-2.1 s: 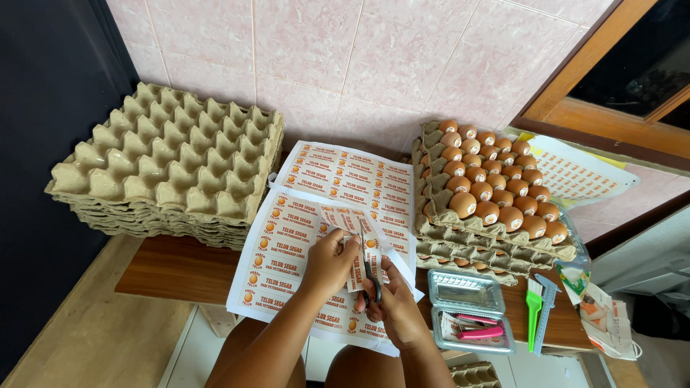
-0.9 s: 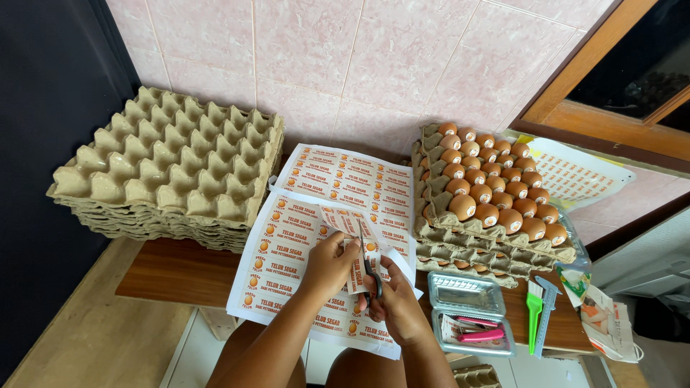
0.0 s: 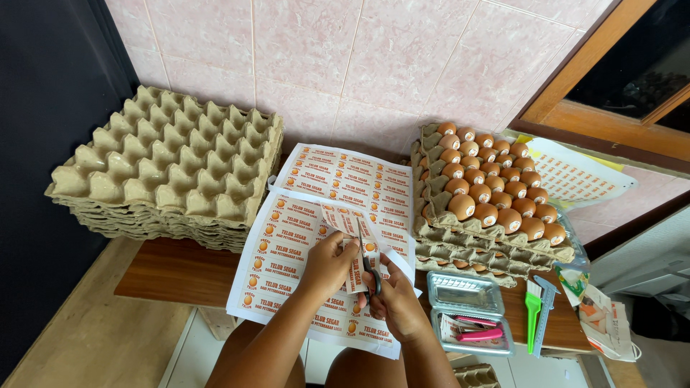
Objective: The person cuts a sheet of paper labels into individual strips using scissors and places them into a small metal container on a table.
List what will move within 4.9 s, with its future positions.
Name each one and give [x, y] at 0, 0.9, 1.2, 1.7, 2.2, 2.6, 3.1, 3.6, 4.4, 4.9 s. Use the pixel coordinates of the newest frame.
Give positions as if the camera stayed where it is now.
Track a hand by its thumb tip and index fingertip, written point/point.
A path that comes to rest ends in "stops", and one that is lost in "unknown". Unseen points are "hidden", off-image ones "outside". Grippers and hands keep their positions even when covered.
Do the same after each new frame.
left hand: [357, 242]/[354, 255] [357, 242]/[353, 257] [356, 242]/[354, 255] [356, 243]/[354, 256] [354, 243]/[356, 254] [352, 244]/[356, 253] [350, 242]/[344, 259] stops

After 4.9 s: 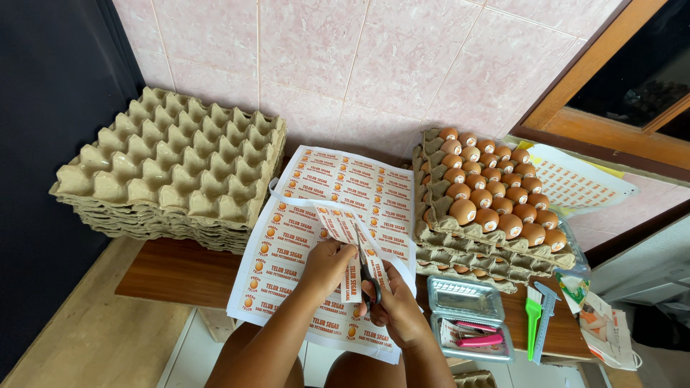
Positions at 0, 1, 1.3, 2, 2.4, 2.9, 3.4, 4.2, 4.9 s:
black and pink scissors: [365, 271] [378, 247] [369, 246] [376, 246] stops
cut label strip: [351, 278] [349, 253] [350, 249] [402, 266] [440, 288] [477, 305] [478, 323] [480, 338] hidden
pink stapler: [480, 335] [480, 335] [480, 335] [480, 335] [480, 335] [480, 335] [481, 338] [507, 334] [486, 342]
left hand: [352, 247]/[344, 262] [342, 237]/[343, 237] [340, 236]/[336, 232] [407, 292]/[397, 248] [436, 303]/[439, 274] [458, 320]/[461, 300] [449, 320]/[456, 321] [449, 328]/[455, 325] [459, 338]/[458, 333]
right hand: [366, 281]/[365, 264] [383, 262]/[395, 243] [375, 263]/[381, 238] [404, 269]/[398, 271] [437, 293]/[433, 309] [485, 315]/[478, 328] [483, 354]/[477, 334] [500, 338]/[494, 322] [479, 348]/[478, 333]

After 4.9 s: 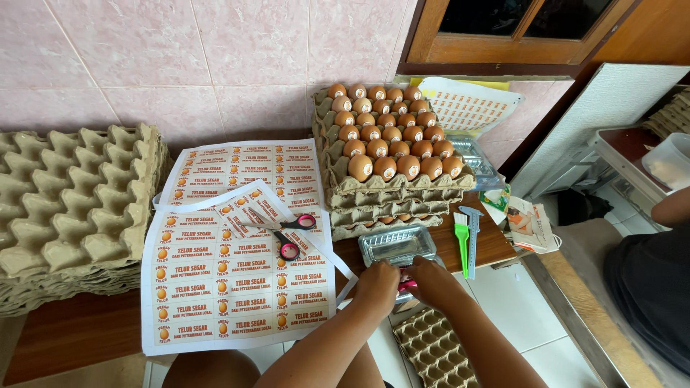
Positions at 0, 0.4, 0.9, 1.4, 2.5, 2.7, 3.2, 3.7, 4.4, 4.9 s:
black and pink scissors: [280, 231] [280, 231] [280, 231] [280, 231] [291, 231] [322, 228] [315, 287] [331, 262] [313, 235] [301, 235]
partly cut label sheet piece: [251, 211] [251, 211] [251, 211] [251, 211] [250, 202] [243, 206] [229, 230] [221, 243] [259, 214] [243, 233]
cut label strip: hidden hidden hidden hidden hidden [283, 241] [273, 248] [267, 271] [278, 238] [256, 251]
pink stapler: [408, 283] [402, 281] [395, 276] [403, 284] stops
left hand: [388, 288]/[388, 283] [396, 300]/[401, 291] [328, 263]/[327, 243] [220, 250]/[217, 230] [215, 190]/[209, 190] [196, 193]/[193, 206] [164, 227]/[180, 240] [142, 237]/[167, 230] [201, 197]/[188, 169] [250, 233]/[232, 260]
right hand: [406, 290]/[403, 277] [417, 287]/[410, 289] [388, 274]/[391, 262] [293, 249]/[293, 238] [302, 243]/[293, 219] [325, 244]/[327, 217] [304, 316]/[304, 288] [311, 283]/[318, 262] [303, 241]/[311, 235] [282, 256]/[291, 240]

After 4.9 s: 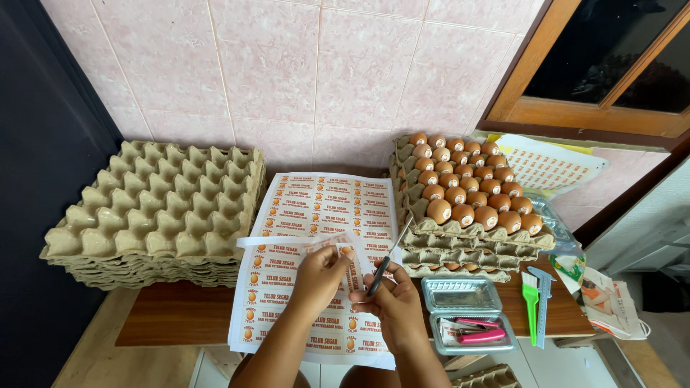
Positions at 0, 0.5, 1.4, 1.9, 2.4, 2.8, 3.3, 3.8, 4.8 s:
black and pink scissors: [385, 264] [365, 329] [362, 293] [365, 288] stops
partly cut label sheet piece: [332, 253] [327, 237] [334, 244] [337, 241] [337, 240] stops
cut label strip: [351, 271] [342, 265] [347, 275] [350, 277] [351, 282] stops
left hand: [351, 253]/[334, 274] [342, 246]/[342, 260] [349, 256]/[347, 273] [353, 260]/[343, 280] [356, 264]/[347, 281] [356, 264]/[357, 276] [357, 264]/[351, 281] [355, 258]/[342, 279] [357, 260]/[351, 278]
right hand: [373, 280]/[379, 267] [364, 348]/[355, 331] [358, 308]/[354, 301] [361, 299]/[355, 295] [363, 300]/[355, 291] [362, 300]/[356, 293] [362, 301]/[355, 293] [361, 303]/[356, 295] [360, 301]/[353, 300]

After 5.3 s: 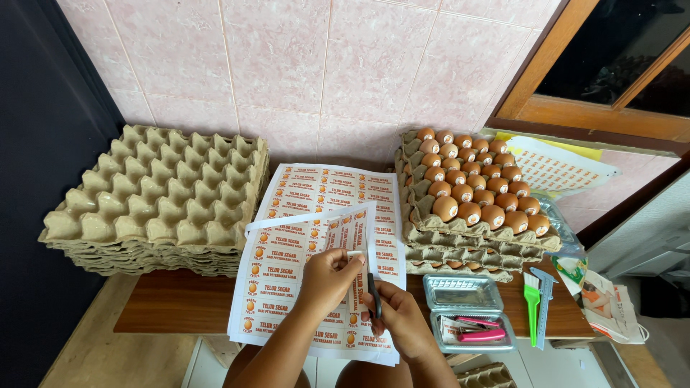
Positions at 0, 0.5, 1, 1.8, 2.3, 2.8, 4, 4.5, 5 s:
black and pink scissors: [371, 282] [371, 281] [371, 282] [370, 281] [369, 281] [369, 282] [372, 275] [384, 282] [395, 290]
partly cut label sheet piece: [342, 231] [341, 231] [340, 231] [338, 232] [338, 234] [338, 234] [342, 247] stops
cut label strip: [357, 281] [357, 283] [357, 284] [356, 285] [354, 285] [353, 284] [343, 272] [344, 278] [345, 282]
left hand: [362, 258]/[364, 266] [363, 259]/[360, 274] [362, 260]/[356, 276] [360, 262]/[360, 275] [357, 262]/[361, 269] [356, 262]/[361, 268] [339, 253]/[340, 247] stops
right hand: [365, 296]/[355, 294] [366, 294]/[358, 293] [365, 295]/[358, 295] [365, 295]/[358, 293] [365, 295]/[356, 295] [363, 294]/[359, 298] [361, 286]/[377, 282] [373, 281]/[373, 297] [389, 298]/[397, 294]

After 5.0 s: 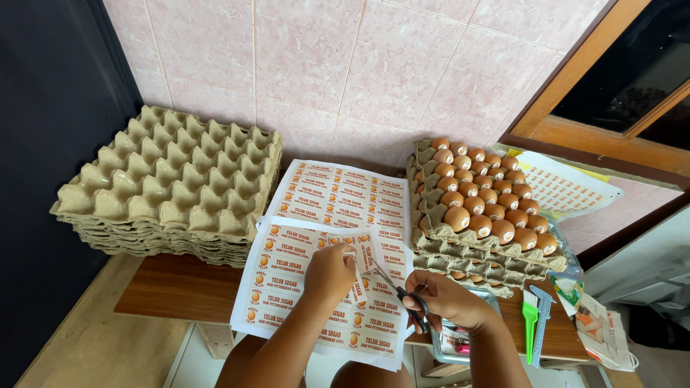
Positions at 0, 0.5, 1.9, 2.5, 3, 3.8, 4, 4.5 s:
black and pink scissors: [403, 294] [403, 270] [369, 256] stops
cut label strip: [356, 282] [353, 278] [435, 290] [461, 316] [458, 331] [472, 337] [467, 337] [458, 339]
pink stapler: [463, 344] [463, 344] [463, 344] [478, 343] [471, 343] [487, 346] [476, 349] [473, 342]
left hand: [350, 256]/[351, 246] [349, 254]/[348, 248] [431, 312]/[423, 293] [445, 316]/[453, 305] [446, 324]/[452, 320] [463, 343]/[466, 336] [469, 350]/[464, 344] [442, 301]/[443, 286]
right hand: [402, 302]/[410, 298] [405, 291]/[410, 277] [436, 306]/[425, 304] [486, 347]/[482, 339] [467, 352]/[472, 335] [482, 351]/[482, 333] [474, 352]/[475, 339] [467, 337]/[471, 328]

